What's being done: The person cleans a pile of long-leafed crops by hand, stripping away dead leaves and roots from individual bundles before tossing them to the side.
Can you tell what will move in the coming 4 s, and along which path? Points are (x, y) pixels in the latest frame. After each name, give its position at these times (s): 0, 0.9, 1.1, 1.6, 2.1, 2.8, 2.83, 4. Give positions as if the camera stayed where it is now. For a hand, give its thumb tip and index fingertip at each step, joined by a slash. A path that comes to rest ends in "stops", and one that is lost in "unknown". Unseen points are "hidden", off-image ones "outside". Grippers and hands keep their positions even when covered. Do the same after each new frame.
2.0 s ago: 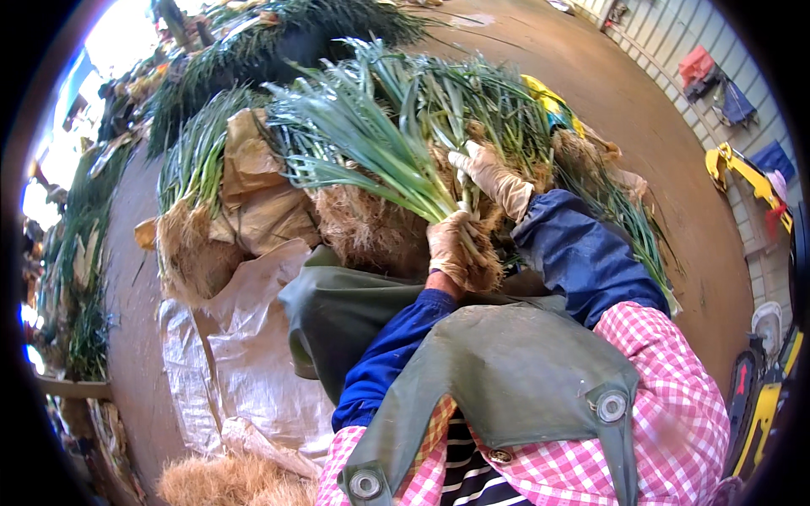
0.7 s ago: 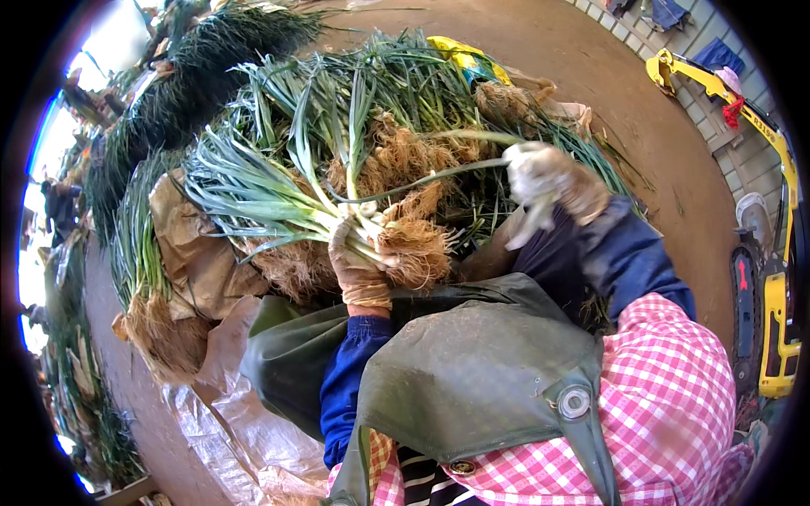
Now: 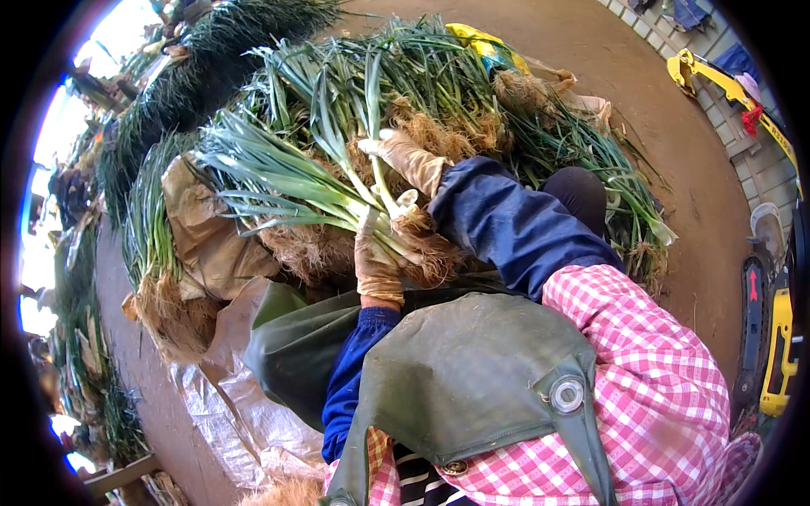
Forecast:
bunch of long-leafed green garlic: (323, 192) (328, 195) (331, 196) (330, 187) (339, 185) (335, 188) stops
left hand: (366, 215)/(378, 210) (378, 213)/(389, 214) (370, 211)/(384, 209) (377, 213)/(392, 209) (386, 211)/(401, 206) (390, 206)/(399, 194) (391, 208)/(400, 196) (390, 214)/(402, 201)
right hand: (362, 144)/(371, 155) (397, 144)/(390, 157) (407, 167)/(411, 182) (400, 220)/(404, 220) (399, 234)/(398, 224) (492, 145)/(505, 140) (474, 148)/(488, 144) (376, 142)/(383, 144)

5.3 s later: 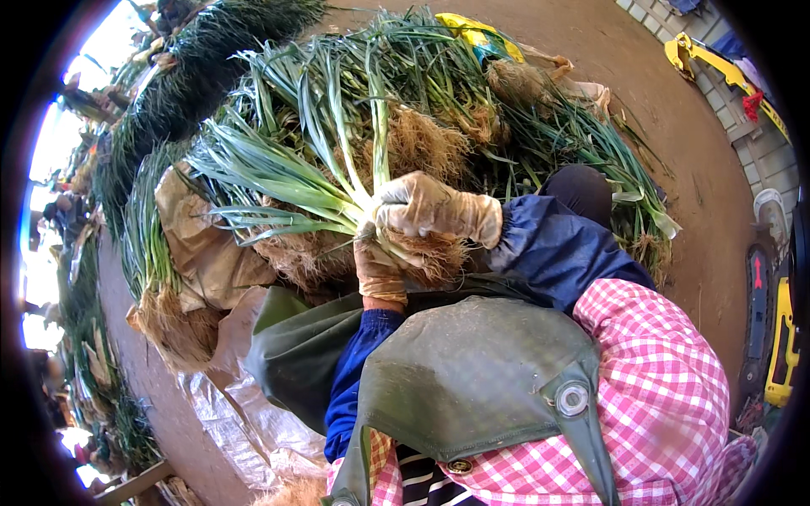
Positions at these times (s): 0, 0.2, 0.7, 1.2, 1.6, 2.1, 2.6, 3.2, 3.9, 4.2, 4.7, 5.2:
left hand: (370, 221)/(382, 203) (377, 223)/(389, 204) (388, 208)/(399, 204) (389, 208)/(401, 211) (392, 210)/(406, 215) (394, 212)/(402, 215) (387, 207)/(398, 199) (384, 206)/(397, 201) (384, 206)/(397, 207) (370, 200)/(393, 197) (362, 202)/(383, 189) (381, 206)/(390, 198)
right hand: (379, 221)/(379, 226) (401, 231)/(399, 237) (384, 174)/(391, 150) (402, 254)/(405, 257) (368, 204)/(393, 185) (382, 197)/(392, 188) (410, 292)/(416, 294) (396, 164)/(415, 172) (377, 196)/(395, 190) (423, 265)/(433, 261) (376, 197)/(384, 191) (399, 264)/(404, 268)

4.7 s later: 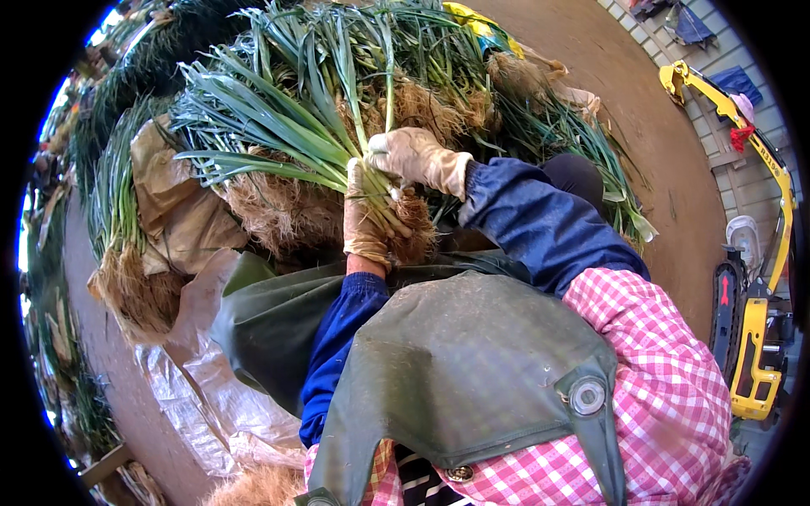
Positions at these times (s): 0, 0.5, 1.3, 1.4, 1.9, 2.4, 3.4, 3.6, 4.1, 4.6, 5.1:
bunch of long-leafed green garlic: (314, 149) (324, 150) (324, 150) (326, 146) (336, 138) (336, 134) (341, 142) (365, 109) outside (453, 1) (432, 4)
left hand: (355, 164)/(377, 155) (375, 171)/(384, 164) (383, 168)/(391, 166) (387, 165)/(395, 164) (404, 167)/(412, 162) (395, 154)/(401, 150) (379, 181)/(395, 175) (390, 169)/(407, 168) (320, 249)/(314, 217) (363, 237)/(360, 186) (362, 34)/(350, 29)
right hand: (371, 160)/(378, 156) (393, 229)/(395, 235) (407, 204)/(415, 212) (400, 185)/(414, 189) (416, 202)/(420, 196) (480, 229)/(478, 222) (378, 152)/(366, 187) (383, 86)/(326, 136) outside outside outside

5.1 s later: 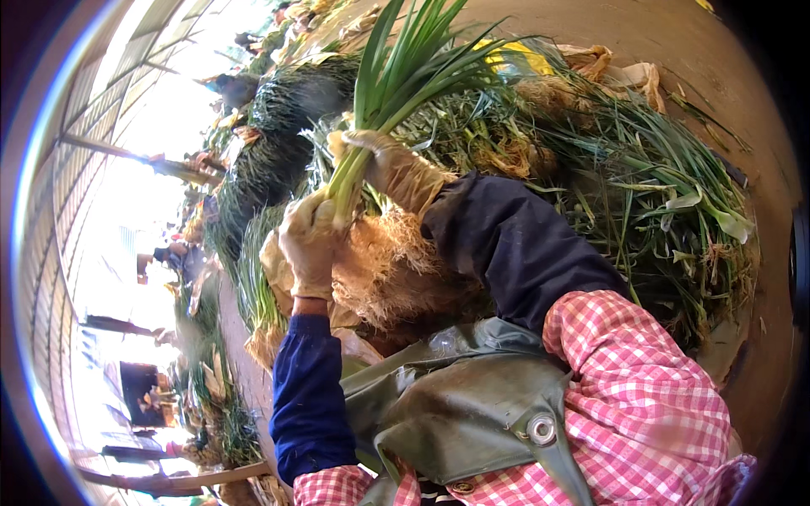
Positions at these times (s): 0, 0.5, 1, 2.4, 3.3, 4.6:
bunch of long-leafed green garlic: (370, 133) (374, 136) (360, 154) (358, 154) (323, 104) (342, 77)
left hand: (327, 204)/(324, 197) (371, 292)/(381, 293) (321, 223)/(316, 211) (353, 205)/(314, 175) (273, 164)/(265, 147) (255, 124)/(253, 81)
right hand: (346, 136)/(339, 140) (357, 137)/(348, 137) (343, 156)/(332, 159) (331, 164)/(327, 169) (374, 114)/(373, 115) (313, 102)/(291, 113)

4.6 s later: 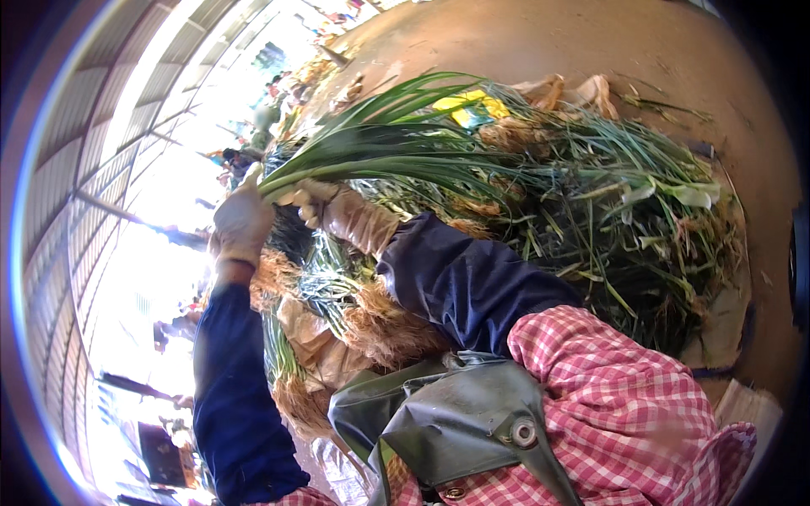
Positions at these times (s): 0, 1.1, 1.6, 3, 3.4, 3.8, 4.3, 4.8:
bunch of long-leafed green garlic: (323, 158) (201, 240) (168, 257) (139, 319) (157, 461) (342, 505) (421, 466) (412, 468)
left hand: (265, 197)/(260, 165) (98, 296)/(96, 291) (81, 328)/(74, 325) (81, 379)/(81, 378) outside outside (479, 437)/(482, 433) (461, 440)/(466, 436)
right hand: (303, 179)/(290, 188) (565, 176)/(564, 179) (385, 225)/(380, 187) (554, 195)/(559, 187) (568, 188)/(566, 177) (572, 179)/(574, 175) (554, 178)/(558, 178) (550, 179)/(552, 179)

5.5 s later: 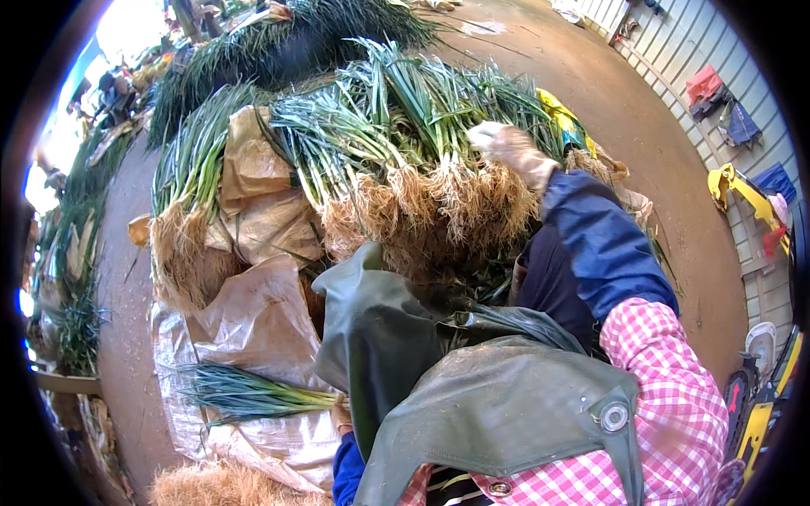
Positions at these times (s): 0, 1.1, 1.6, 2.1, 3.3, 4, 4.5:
bunch of long-leafed green garlic: (268, 397) hidden (238, 325) stops
bunch of green garlic with tangled roots: (348, 158) (374, 128) (434, 136) (441, 135) (429, 136) (421, 130) (446, 125)
tan woven sack with green stripe: (253, 158) (253, 158) (253, 158) (253, 158) (253, 158) (283, 136) (304, 68)
left hand: (341, 390)/(346, 390) (365, 108)/(387, 109) (466, 144)/(468, 147) (393, 149)/(388, 150) (450, 178)/(440, 169) (311, 135)/(317, 138) (380, 33)/(385, 42)
right hand: (477, 140)/(478, 138) (380, 112)/(365, 117) (493, 139)/(487, 145) (469, 136)/(482, 104) (433, 152)/(428, 116) (438, 151)/(430, 121) (467, 136)/(462, 107)

